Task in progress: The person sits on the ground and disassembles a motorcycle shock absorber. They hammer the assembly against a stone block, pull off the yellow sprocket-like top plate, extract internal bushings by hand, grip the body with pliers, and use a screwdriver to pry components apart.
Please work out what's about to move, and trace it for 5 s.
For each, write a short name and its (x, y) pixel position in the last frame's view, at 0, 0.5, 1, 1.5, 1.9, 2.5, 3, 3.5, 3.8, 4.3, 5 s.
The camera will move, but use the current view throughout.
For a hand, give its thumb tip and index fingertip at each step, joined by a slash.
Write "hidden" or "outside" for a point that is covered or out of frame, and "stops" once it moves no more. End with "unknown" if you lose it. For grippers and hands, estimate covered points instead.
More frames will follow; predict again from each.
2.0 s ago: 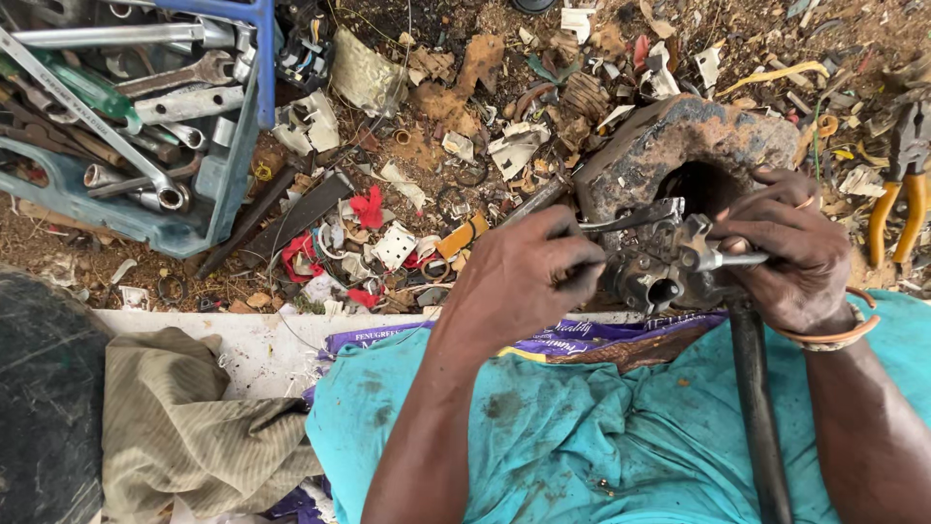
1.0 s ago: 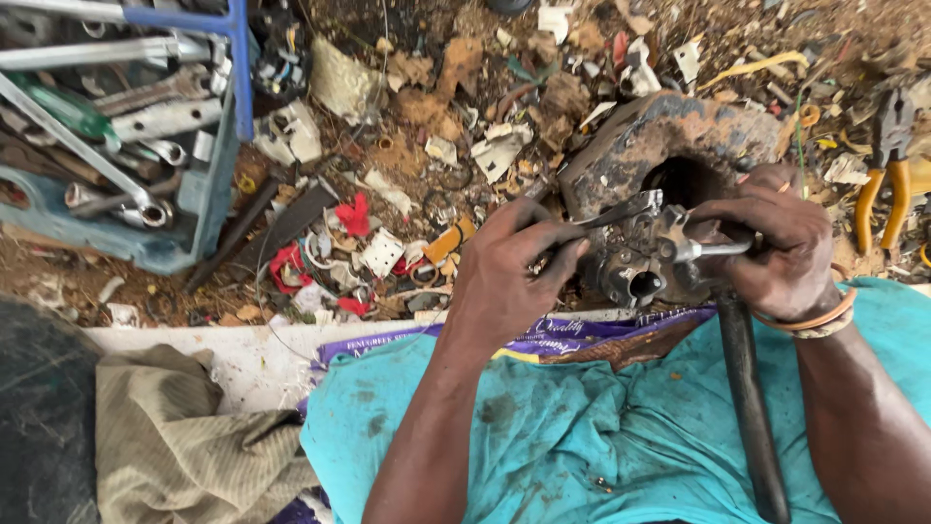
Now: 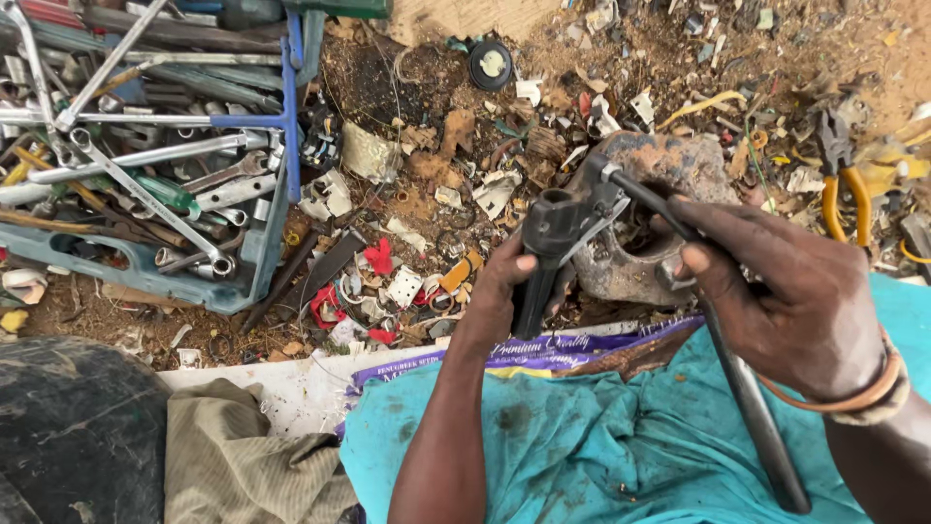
dark metal assembly with lever: (567, 226) (598, 226) (644, 263) (644, 261) (647, 250) (651, 256) (666, 244) (669, 247) (666, 255) (666, 255) (615, 257)
hammer with metal handle: (735, 371) (735, 371) (743, 368) (704, 345) (773, 414) (775, 388) (785, 384) (815, 381) (772, 366) (812, 341) (665, 362)
left hand: (529, 259)/(562, 236) (575, 287)/(553, 210) (598, 301)/(602, 240) (615, 303)/(609, 238) (622, 293)/(614, 234) (633, 297)/(621, 241) (650, 294)/(626, 236) (653, 289)/(629, 231) (651, 293)/(628, 235) (650, 301)/(631, 239) (618, 307)/(587, 239)
right hand: (682, 254)/(683, 205) (678, 218)/(675, 193) (724, 296)/(732, 269) (683, 358)/(698, 299) (731, 392)/(767, 325) (736, 375)/(787, 322) (747, 378)/(797, 329) (771, 388)/(830, 336) (741, 350)/(788, 299) (783, 333)/(818, 292) (680, 433)/(690, 369)

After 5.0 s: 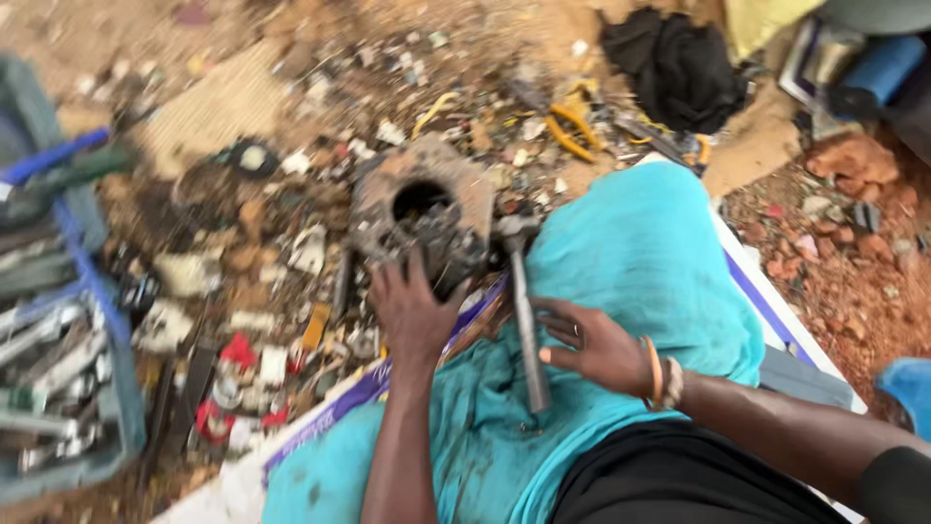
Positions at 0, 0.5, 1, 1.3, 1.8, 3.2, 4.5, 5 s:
dark metal assembly with lever: (441, 250) (436, 261) (458, 230) (435, 246) hidden (456, 240) (490, 199) (501, 199)
green-handled screwdriver: outside outside outside outside outside (573, 181) (578, 234) (576, 220)
left hand: (466, 287)/(412, 248) (459, 296)/(411, 267) (473, 277)/(422, 229) (445, 256)/(422, 226) (381, 288)/(365, 273) (428, 241)/(394, 214) (523, 229)/(443, 186) (527, 231)/(456, 178)
right hand: (543, 356)/(529, 303) (710, 237)/(708, 214) (570, 246)/(569, 229) (341, 289)/(337, 266) outside (582, 235)/(571, 209) (598, 255)/(597, 231) (576, 224)/(585, 208)

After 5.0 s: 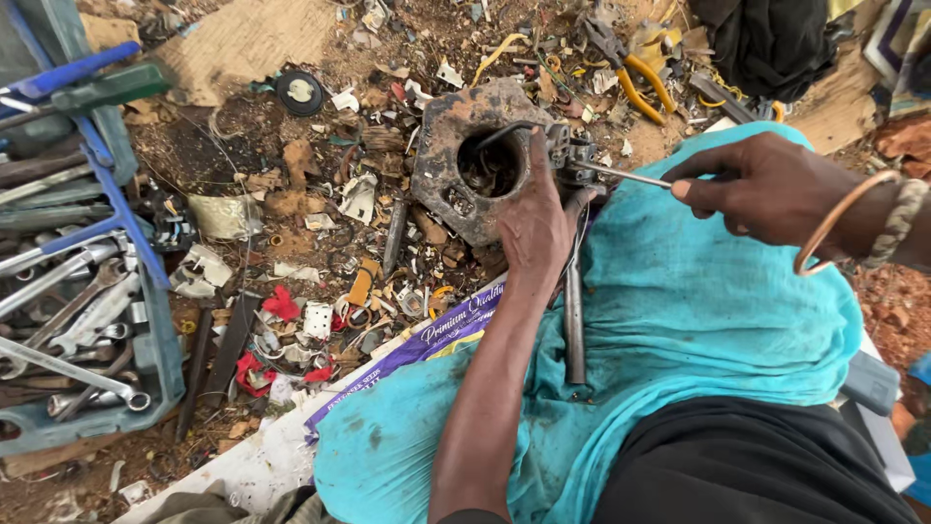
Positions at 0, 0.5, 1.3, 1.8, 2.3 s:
dark metal assembly with lever: (570, 160) (570, 162) (569, 164) (549, 180) (528, 194)
green-handled screwdriver: (672, 186) (667, 190) (666, 190) (754, 108) (702, 94)
left hand: (593, 197)/(526, 133) (594, 196)/(529, 136) (584, 194)/(530, 131) (527, 190)/(505, 176) (512, 199)/(492, 186)
right hand: (670, 191)/(673, 175) (703, 221)/(671, 190) (696, 227)/(671, 183) (762, 137)/(767, 100) (593, 198)/(593, 180)

